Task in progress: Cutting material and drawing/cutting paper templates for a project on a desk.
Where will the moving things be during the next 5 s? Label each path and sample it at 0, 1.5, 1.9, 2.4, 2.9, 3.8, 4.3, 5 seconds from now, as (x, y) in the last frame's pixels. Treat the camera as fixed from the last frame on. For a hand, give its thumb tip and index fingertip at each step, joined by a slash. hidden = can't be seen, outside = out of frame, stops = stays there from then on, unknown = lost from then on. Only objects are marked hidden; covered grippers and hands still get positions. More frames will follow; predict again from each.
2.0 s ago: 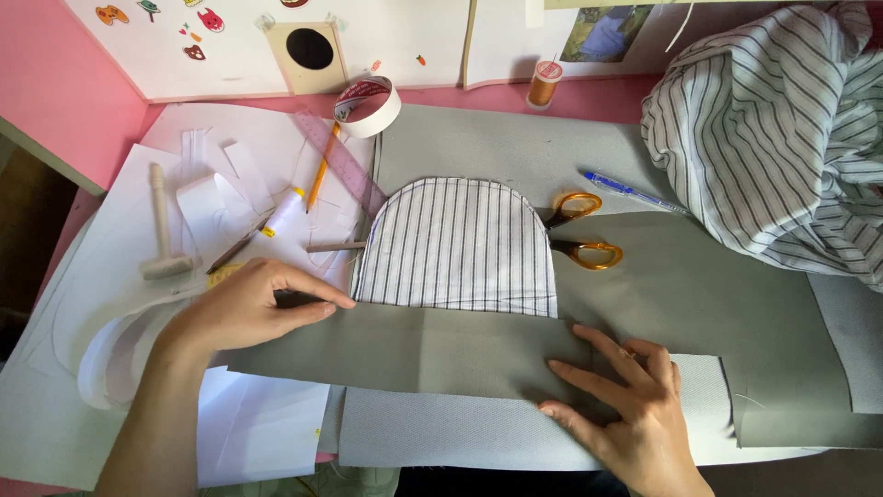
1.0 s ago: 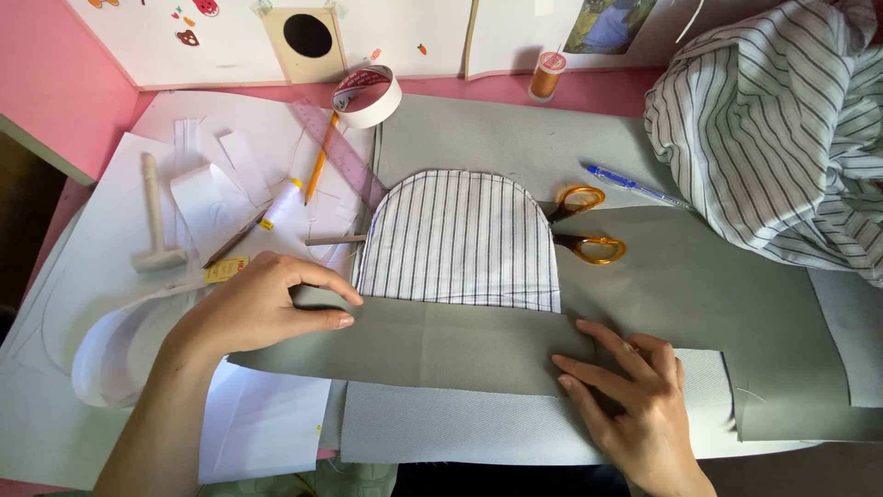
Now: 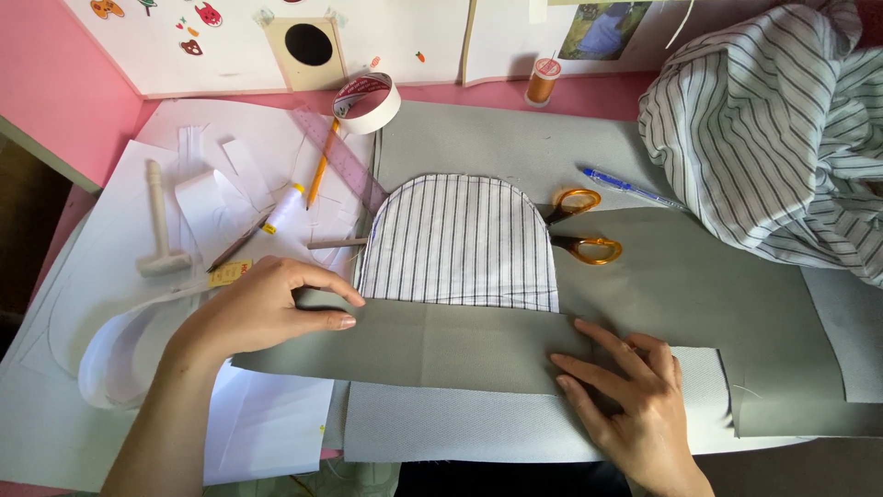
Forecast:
gray fabric strip: (411, 347) (415, 343) (417, 342) (417, 342) (418, 342) (419, 343) (421, 338) (223, 235)
left hand: (351, 324)/(359, 310) (351, 322)/(360, 311) (353, 322)/(361, 310) (353, 323)/(361, 311) (353, 322)/(362, 312) (355, 321)/(364, 310) (353, 311)/(364, 297) (61, 182)/(37, 169)
right hand: (565, 378)/(557, 358) (565, 380)/(559, 356) (567, 380)/(561, 354) (568, 378)/(561, 355) (567, 379)/(560, 355) (568, 382)/(567, 355) (571, 373)/(577, 343) (576, 372)/(584, 339)

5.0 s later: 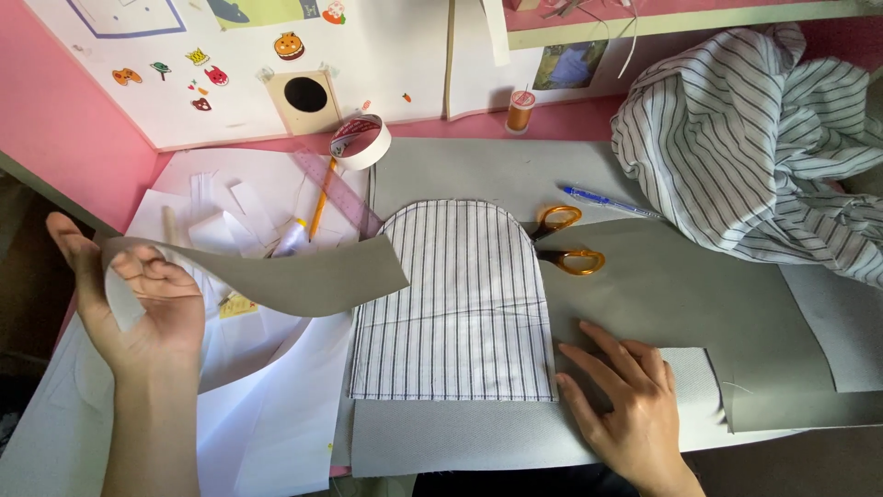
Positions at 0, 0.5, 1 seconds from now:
gray fabric strip: (228, 272) (322, 264) (476, 125)
left hand: (86, 234)/(66, 224) (272, 281)/(283, 237) (377, 261)/(379, 70)

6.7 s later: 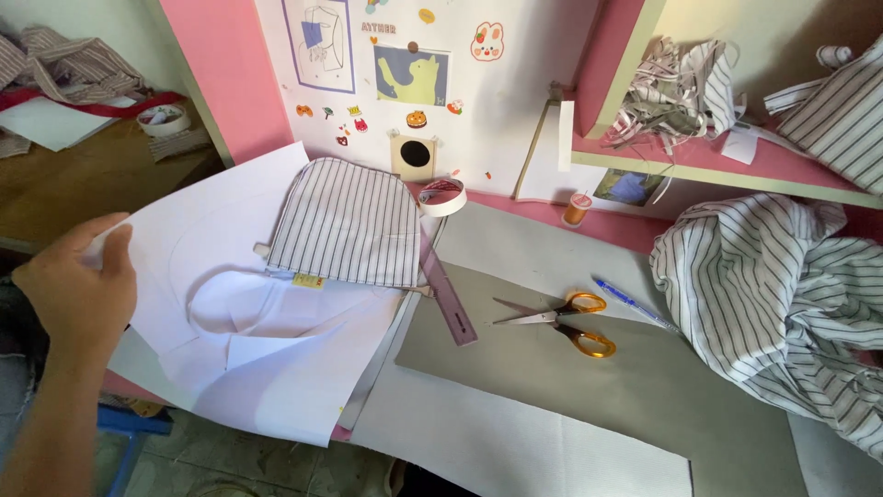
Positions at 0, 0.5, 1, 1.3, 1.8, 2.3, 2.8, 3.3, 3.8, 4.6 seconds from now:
white paper sheet: (207, 235) (243, 124) (462, 421) (511, 441) (657, 447) (625, 409) (585, 418) (502, 389) (500, 387) (487, 336)
orange-handled scissors: (557, 318) (557, 318) (557, 318) (557, 318) (560, 313) (469, 227) (449, 236) stops
translucent purple ruler: (441, 287) (441, 287) (441, 287) (441, 287) (441, 287) (441, 287) (450, 344) (495, 361) (504, 348) (600, 390)
left hand: (123, 227)/(120, 220) (107, 139)/(97, 122) (417, 313)/(423, 299) (523, 325)/(533, 323) (549, 339)/(538, 310) (472, 249)/(480, 228) (453, 458)/(470, 399) (494, 477)/(523, 470) (500, 386)/(529, 397) outside/(623, 477)

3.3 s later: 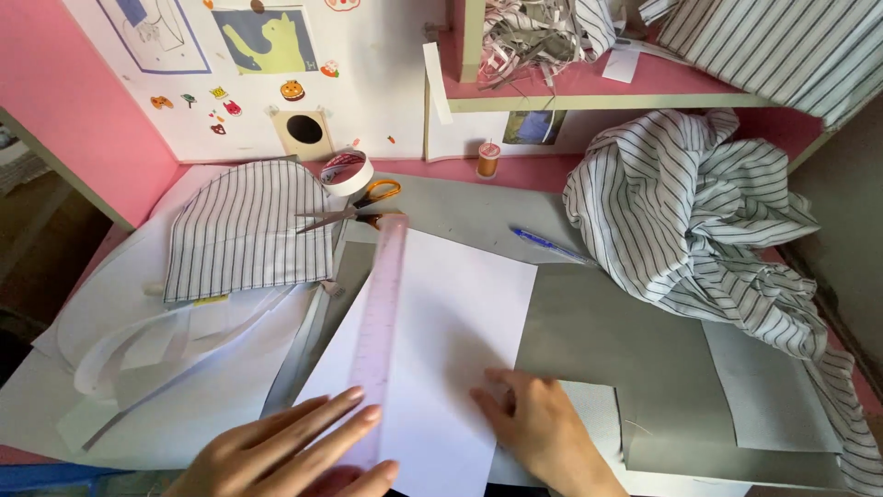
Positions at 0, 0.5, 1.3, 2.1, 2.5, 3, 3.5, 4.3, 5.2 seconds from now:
white paper sheet: (428, 359) (430, 356) (410, 309) stops
translucent purple ruler: (375, 345) (382, 329) (511, 341) (504, 369) (478, 385) (500, 372) (531, 406) (530, 401) (531, 395)
blue ballpoint pen: (550, 244) (550, 244) (550, 244) (550, 244) (550, 244) (550, 244) (550, 244) (563, 254) (598, 268)
left hand: (380, 468)/(402, 455) (376, 372)/(403, 378) (495, 473)/(537, 422) (531, 381)/(509, 301) (500, 404)/(552, 394) (506, 424)/(533, 424) (539, 437)/(529, 336) (541, 444)/(528, 329) (544, 445)/(529, 328)
right hand: (480, 391)/(497, 386) (492, 309)/(514, 256) (568, 266)/(579, 239) (538, 280)/(568, 251) (532, 289)/(566, 247) (530, 292)/(563, 255) (531, 293)/(564, 256) (544, 281)/(566, 256) (593, 283)/(604, 284)

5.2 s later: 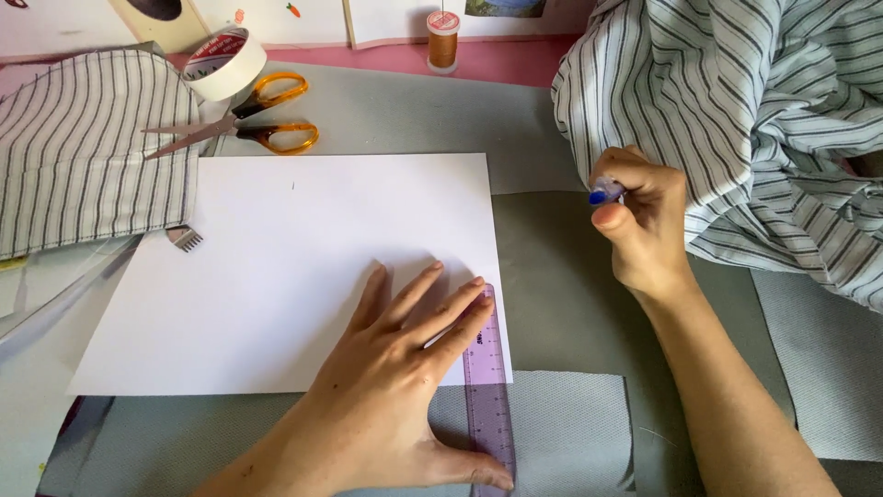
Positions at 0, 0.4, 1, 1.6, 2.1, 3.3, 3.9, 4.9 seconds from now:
translucent purple ruler: (488, 407) (489, 405) (491, 407) (492, 402) (493, 401) (283, 430) (256, 453) (248, 438)
blue ballpoint pen: (607, 191) (605, 188) (630, 250) (606, 265) (608, 264) (582, 328) (523, 381) (360, 261)
left hand: (507, 491)/(486, 296) (509, 488)/(489, 296) (513, 492)/(491, 301) (506, 485)/(490, 297) (508, 485)/(491, 296) (298, 469)/(294, 297) outside/(280, 335) outside/(271, 325)
right hand: (599, 215)/(615, 219) (586, 192)/(618, 223) (589, 198)/(546, 246) (508, 260)/(548, 292) (506, 260)/(542, 291) (501, 240)/(479, 257) (510, 213)/(484, 178) (299, 253)/(333, 278)

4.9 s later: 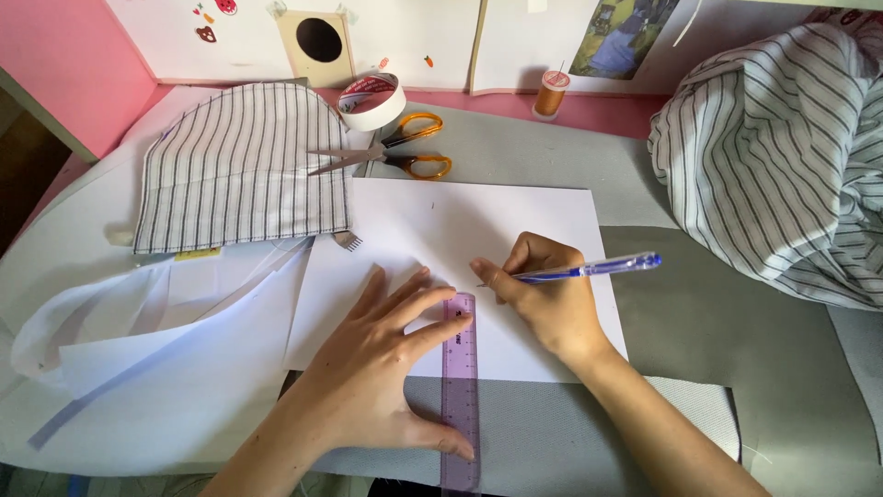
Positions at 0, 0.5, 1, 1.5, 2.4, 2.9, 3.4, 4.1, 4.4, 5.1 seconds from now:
white paper sheet: (459, 276) (459, 276) (459, 276) (459, 276) (559, 289) (563, 283) stops
translucent purple ruler: (459, 407) (461, 401) (460, 401) (460, 402) (423, 422) (419, 433) (406, 419) (391, 411) stops
blue ballpoint pen: (573, 272) (557, 270) (550, 272) (549, 272) (697, 304) (517, 284) (526, 271) (524, 275) (518, 275) (493, 285)
left hand: (471, 464)/(470, 319) (471, 463)/(471, 318) (472, 459)/(470, 319) (473, 461)/(471, 320) (433, 450)/(437, 315) (431, 459)/(427, 332) (418, 453)/(420, 327) (399, 451)/(403, 326) stops
right hand: (478, 264)/(508, 286) (480, 271)/(517, 295) (479, 273)/(514, 296) (482, 275)/(516, 296) (600, 268)/(623, 290) (428, 275)/(465, 288) (433, 262)/(468, 284) (433, 265)/(460, 278) (431, 266)/(462, 287) (420, 284)/(449, 309)

